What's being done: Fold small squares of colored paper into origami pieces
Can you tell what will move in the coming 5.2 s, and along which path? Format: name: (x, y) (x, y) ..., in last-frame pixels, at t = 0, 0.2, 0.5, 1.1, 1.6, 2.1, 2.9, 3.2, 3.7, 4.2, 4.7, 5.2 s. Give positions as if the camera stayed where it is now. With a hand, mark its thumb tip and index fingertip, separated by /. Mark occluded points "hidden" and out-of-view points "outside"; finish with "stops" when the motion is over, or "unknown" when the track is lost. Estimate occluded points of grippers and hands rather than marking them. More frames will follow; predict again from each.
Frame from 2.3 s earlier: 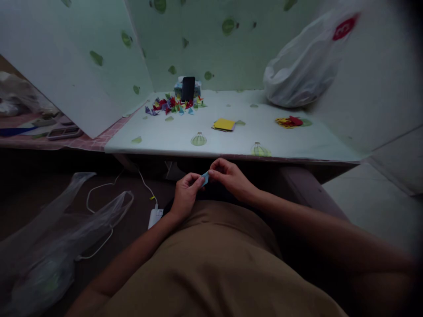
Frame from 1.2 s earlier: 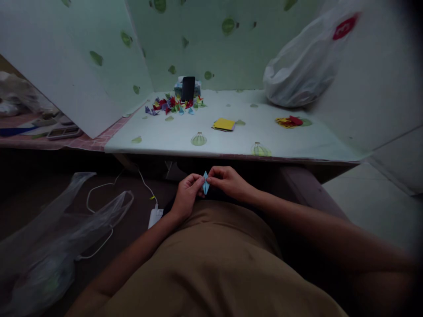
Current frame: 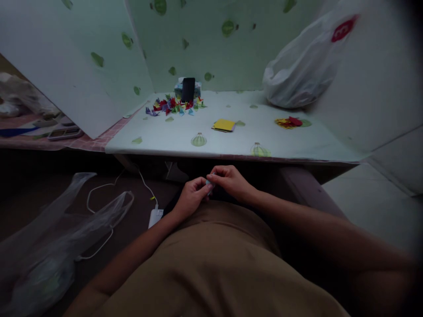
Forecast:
small light blue folded paper: (209, 184) (209, 180) (208, 177) (206, 177) (203, 171) (205, 179) (203, 181) (204, 182) (205, 182) (205, 184) (208, 186) (209, 183)
left hand: (213, 184)/(210, 191) (211, 182)/(208, 189) (208, 180)/(207, 187) (204, 178)/(202, 187) (203, 177)/(204, 181) (203, 178)/(204, 184) (200, 177)/(202, 185) (202, 178)/(203, 186) (202, 178)/(203, 186) (205, 180)/(205, 186) (212, 185)/(210, 190) (210, 184)/(209, 189)

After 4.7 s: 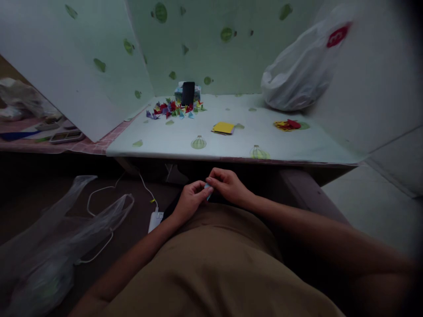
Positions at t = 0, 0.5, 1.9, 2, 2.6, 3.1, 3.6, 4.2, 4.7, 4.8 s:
small light blue folded paper: (208, 188) (209, 185) (203, 180) stops
left hand: (212, 187)/(210, 193) (210, 186)/(209, 192) (205, 183)/(202, 179) (205, 182)/(202, 178) (204, 182)/(200, 177) (205, 182)/(200, 178) (203, 181)/(202, 179) (209, 186)/(203, 182) (206, 184)/(203, 184) (206, 184)/(203, 183)

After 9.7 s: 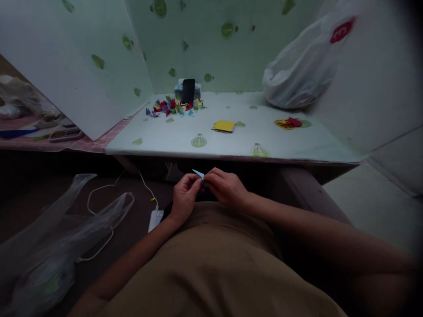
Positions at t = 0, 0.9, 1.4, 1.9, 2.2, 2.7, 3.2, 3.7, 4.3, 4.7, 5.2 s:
small light blue folded paper: (200, 175) (204, 175) (204, 178) (203, 183) (203, 180) (204, 181) (204, 178) (204, 181) (206, 185) (204, 182) (204, 181)

